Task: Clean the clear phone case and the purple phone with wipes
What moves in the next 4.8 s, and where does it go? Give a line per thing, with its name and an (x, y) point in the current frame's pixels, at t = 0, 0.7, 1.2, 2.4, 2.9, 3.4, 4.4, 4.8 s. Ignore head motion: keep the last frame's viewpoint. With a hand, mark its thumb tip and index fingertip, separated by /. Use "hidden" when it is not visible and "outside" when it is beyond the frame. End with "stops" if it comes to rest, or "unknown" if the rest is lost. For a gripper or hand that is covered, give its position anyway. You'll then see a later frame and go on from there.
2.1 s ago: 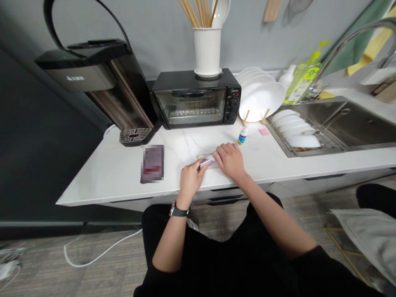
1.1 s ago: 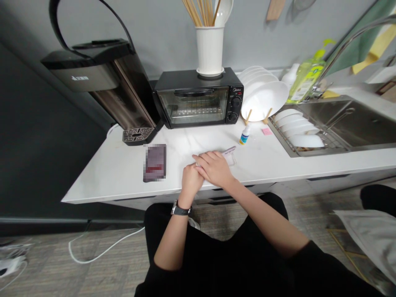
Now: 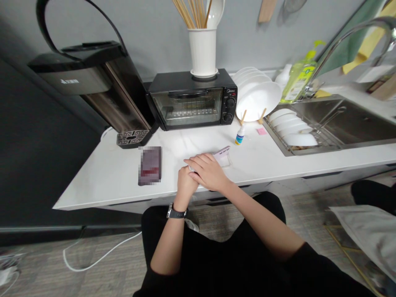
white wipe: (191, 167) (200, 159) (191, 168) (208, 157) (199, 164) (191, 166) (203, 161) (217, 154)
left hand: (196, 170)/(199, 170) (199, 168)/(201, 169) (197, 169)/(200, 166) (202, 167)/(203, 167) (199, 169)/(201, 169) (198, 169)/(201, 167) (201, 169)/(203, 168) (205, 166)/(205, 162)
right hand: (188, 174)/(184, 162) (200, 169)/(199, 155) (190, 187)/(189, 161) (206, 169)/(208, 147) (200, 178)/(200, 156) (192, 185)/(193, 159) (199, 170)/(203, 156) (218, 149)/(216, 153)

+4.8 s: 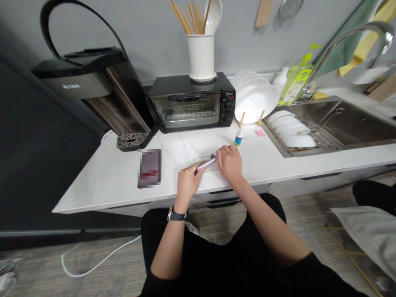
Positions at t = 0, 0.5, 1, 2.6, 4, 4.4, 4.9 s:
purple phone: (212, 161) (205, 157) (211, 152) (207, 147) (210, 150) stops
left hand: (204, 168)/(204, 164) (201, 160)/(197, 155) (209, 155)/(207, 153) (209, 158)/(210, 151) (211, 158)/(207, 147) stops
right hand: (216, 151)/(214, 156) (216, 150)/(208, 154) (224, 142)/(215, 149) (192, 156)/(192, 152) (200, 139)/(205, 146) (208, 135)/(209, 143) (200, 141)/(204, 147)

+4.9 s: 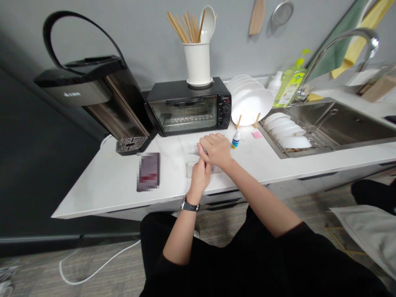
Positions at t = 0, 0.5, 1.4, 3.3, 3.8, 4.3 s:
white wipe: hidden hidden (204, 148) (201, 155) (197, 159) (196, 165)
left hand: (208, 161)/(205, 150) (208, 162)/(207, 153) (208, 162)/(206, 151) (209, 161)/(210, 164) (211, 162)/(212, 161) (209, 163)/(209, 157)
right hand: (196, 144)/(201, 150) (198, 146)/(202, 151) (210, 136)/(209, 148) (212, 136)/(209, 146) (201, 143)/(205, 150) (195, 153)/(199, 156)

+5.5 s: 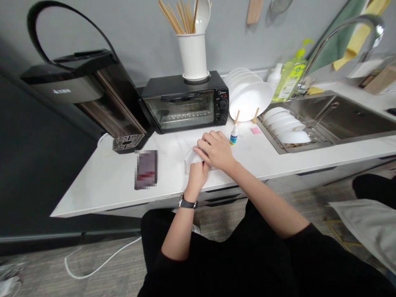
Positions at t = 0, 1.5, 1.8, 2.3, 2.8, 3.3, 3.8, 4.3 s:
purple phone: (207, 154) (211, 162) stops
white wipe: (191, 158) (214, 163) (200, 169) (197, 173) (194, 175) (196, 175) (195, 173) (193, 172)
left hand: (207, 159)/(209, 157) (203, 170)/(204, 169) (200, 173)/(203, 174) (200, 174)/(201, 178) stops
right hand: (195, 148)/(201, 148) (211, 159)/(214, 155) (198, 174)/(201, 160) (196, 176)/(196, 163) (194, 173)/(195, 166) (198, 164)/(202, 166) (196, 164)/(200, 167) (195, 165)/(198, 168)

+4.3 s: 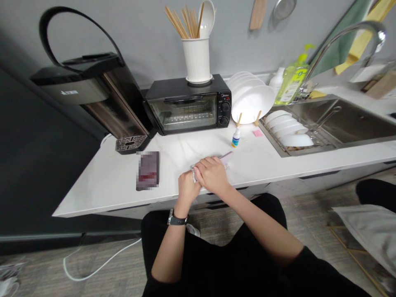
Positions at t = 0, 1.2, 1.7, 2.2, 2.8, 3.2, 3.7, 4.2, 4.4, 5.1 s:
white wipe: (195, 174) (210, 165) (207, 166) (207, 166) (215, 162) (209, 164) (207, 165) (205, 167) (221, 156) (207, 166)
left hand: (200, 175)/(201, 180) (206, 172)/(205, 174) (206, 172)/(204, 174) (205, 172)/(203, 171) (208, 171)/(206, 168) (206, 171)/(205, 170) (206, 171)/(204, 171) (203, 172)/(202, 173) (208, 169)/(205, 167) (205, 170)/(204, 170)
right hand: (197, 167)/(200, 170) (214, 155)/(212, 159) (212, 157)/(210, 161) (209, 158)/(209, 163) (217, 153)/(215, 159) (213, 155)/(212, 159) (212, 155)/(214, 161) (205, 158)/(207, 164) (225, 148)/(222, 154) (211, 156)/(210, 162)

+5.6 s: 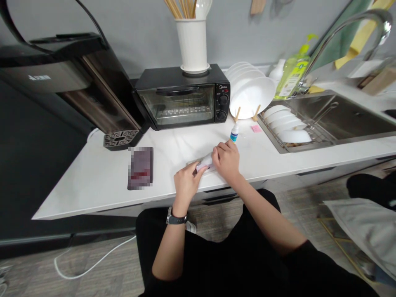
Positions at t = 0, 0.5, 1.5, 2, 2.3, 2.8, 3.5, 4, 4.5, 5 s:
purple phone: (210, 163) (210, 162) (210, 162) (211, 161) (211, 161) (212, 160) (210, 160) (196, 153) (201, 157) (200, 158)
white wipe: (207, 161) (211, 157) (210, 157) (199, 165) (191, 167) (191, 165) (189, 166) (203, 150) (198, 154) (188, 163)
left hand: (203, 167)/(201, 166) (205, 167)/(203, 164) (203, 167)/(201, 166) (199, 168)/(199, 168) (195, 170)/(197, 172) (197, 169)/(197, 172) (194, 171)/(197, 174) (197, 153)/(191, 152) (205, 160)/(204, 159) (203, 162)/(204, 159)
right hand: (212, 150)/(212, 157) (215, 147)/(215, 155) (214, 149)/(214, 156) (205, 155)/(207, 160) (197, 158)/(197, 163) (199, 157)/(198, 162) (189, 167)/(188, 166) (206, 140)/(209, 156) (204, 148)/(197, 152) (194, 148)/(198, 155)

